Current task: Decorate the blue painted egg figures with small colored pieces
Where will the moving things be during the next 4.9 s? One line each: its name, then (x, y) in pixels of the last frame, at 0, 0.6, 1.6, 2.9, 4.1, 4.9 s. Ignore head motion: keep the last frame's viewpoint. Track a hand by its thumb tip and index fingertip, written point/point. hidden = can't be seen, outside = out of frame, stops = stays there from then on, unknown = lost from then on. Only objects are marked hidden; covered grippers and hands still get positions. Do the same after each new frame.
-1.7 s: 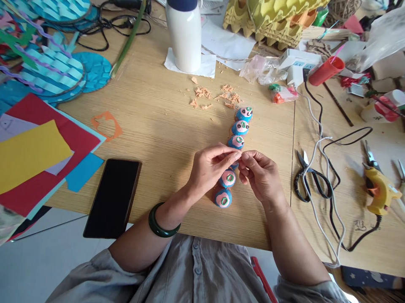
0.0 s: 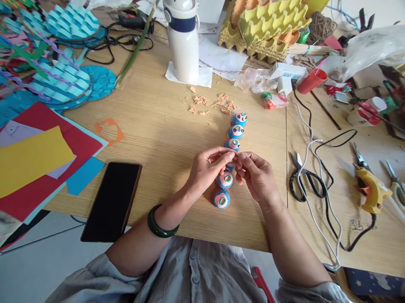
left hand: (238, 153)/(236, 155) (238, 155)/(238, 156) (237, 151)/(233, 160) (234, 149)/(234, 159) (236, 155)/(235, 157) (228, 146)/(224, 150)
right hand: (239, 154)/(236, 161) (238, 154)/(240, 156) (240, 154)/(238, 154) (238, 153)/(235, 158) (236, 155)/(236, 160) (247, 146)/(243, 150)

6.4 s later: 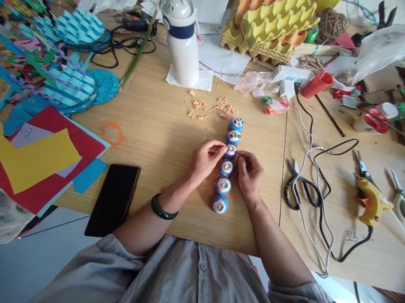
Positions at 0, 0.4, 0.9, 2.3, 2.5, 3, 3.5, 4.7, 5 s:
small black clay piece: hidden (245, 156) (243, 159) (236, 159) (237, 158) (237, 159) (238, 160) (237, 160) (244, 157)
left hand: (228, 148)/(226, 148) (222, 144)/(223, 143) (239, 160)/(243, 155) (234, 158)/(235, 159) (233, 157)/(238, 155) (234, 158)/(238, 157) (236, 160)/(240, 157) (235, 158)/(235, 160) (229, 151)/(231, 151)
right hand: (239, 156)/(235, 154) (246, 156)/(247, 151) (247, 159)/(248, 147) (235, 162)/(236, 161) (239, 160)/(237, 160) (238, 161)/(235, 163) (241, 159)/(236, 165) (240, 159)/(236, 164) (247, 156)/(246, 154)

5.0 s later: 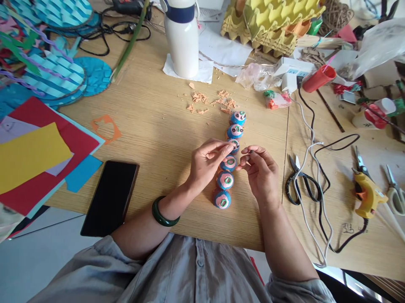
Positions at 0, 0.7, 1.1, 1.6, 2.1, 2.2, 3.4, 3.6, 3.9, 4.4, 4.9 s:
small black clay piece: (247, 152) (241, 154) (239, 160) hidden hidden hidden (242, 155) (240, 155) (238, 157) (241, 155) (241, 153)
left hand: (233, 146)/(234, 147) (241, 152)/(237, 158) (239, 151)/(235, 164) (227, 140)/(229, 155) (230, 141)/(230, 156) (230, 142)/(229, 156) (238, 153)/(238, 156) (240, 153)/(237, 159) (236, 151)/(236, 160) (239, 155)/(242, 155) (238, 154)/(241, 153)
right hand: (251, 152)/(249, 150) (240, 159)/(240, 153) (243, 159)/(240, 163) (250, 151)/(244, 163) (246, 152)/(241, 164) (245, 152)/(241, 164) (243, 157)/(243, 153) (238, 160)/(238, 156) (241, 157)/(241, 161) (243, 154)/(240, 159) (243, 154)/(241, 155)

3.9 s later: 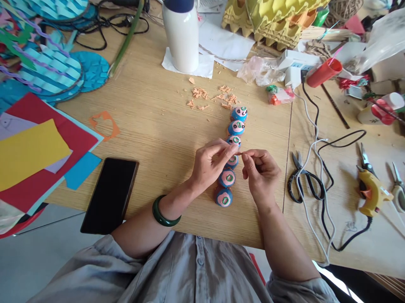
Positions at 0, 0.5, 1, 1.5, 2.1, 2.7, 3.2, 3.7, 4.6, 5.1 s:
left hand: (238, 147)/(237, 157) (241, 152)/(243, 152) (240, 151)/(242, 150) (241, 153)/(244, 151) (239, 150)/(241, 147) (239, 151)/(242, 150) (239, 151)/(241, 150) (238, 151)/(239, 151) (233, 149)/(236, 147) (228, 147)/(236, 135)
right hand: (242, 154)/(243, 158) (245, 151)/(242, 156) (245, 151)/(243, 152) (243, 151)/(244, 153) (246, 149)/(245, 154) (239, 152)/(240, 155) (242, 151)/(241, 155) (241, 151)/(239, 155) (239, 149)/(240, 154) (236, 145)/(237, 148)

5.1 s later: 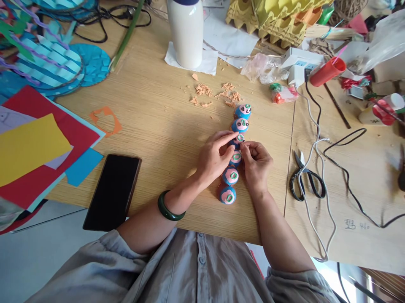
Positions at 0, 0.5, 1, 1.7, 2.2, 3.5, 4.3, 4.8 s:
small black clay piece: (242, 145) (242, 145) (241, 143) (245, 143) (248, 143) (252, 152) stops
left hand: (232, 145)/(240, 133) (232, 145)/(240, 134) (232, 142)/(239, 134) (236, 141)/(239, 135) (237, 143)/(239, 135) (249, 148)/(252, 147) (249, 151)/(253, 147) (250, 152)/(249, 152)
right hand: (241, 143)/(241, 146) (240, 144)/(241, 145) (240, 143)/(244, 145) (245, 144)/(247, 144) (248, 143)/(249, 143) (258, 152)/(257, 136) (249, 151)/(250, 153) (249, 151)/(247, 156)

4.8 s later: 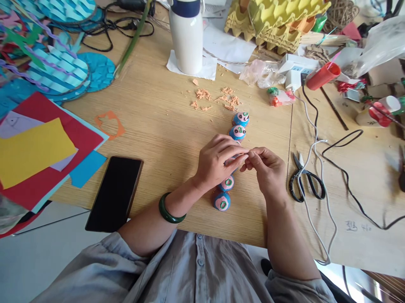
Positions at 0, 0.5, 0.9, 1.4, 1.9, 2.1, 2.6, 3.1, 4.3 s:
small blue clay bit: hidden (211, 145) (211, 145) (210, 145) (218, 142) (220, 140) (220, 141) hidden hidden
left hand: (248, 154)/(248, 153) (198, 110)/(199, 124) (208, 125)/(209, 127) (208, 144)/(211, 148) (220, 138)/(220, 135) (219, 140)/(222, 136) (222, 139)/(222, 139) (216, 101)/(219, 102) (251, 156)/(252, 158)
right hand: (248, 152)/(247, 157) (257, 144)/(253, 150) (257, 144)/(254, 155) (252, 144)/(252, 150) (257, 143)/(253, 149) (255, 143)/(252, 149) (254, 144)/(251, 149) (252, 145)/(250, 149) (253, 148)/(251, 167)

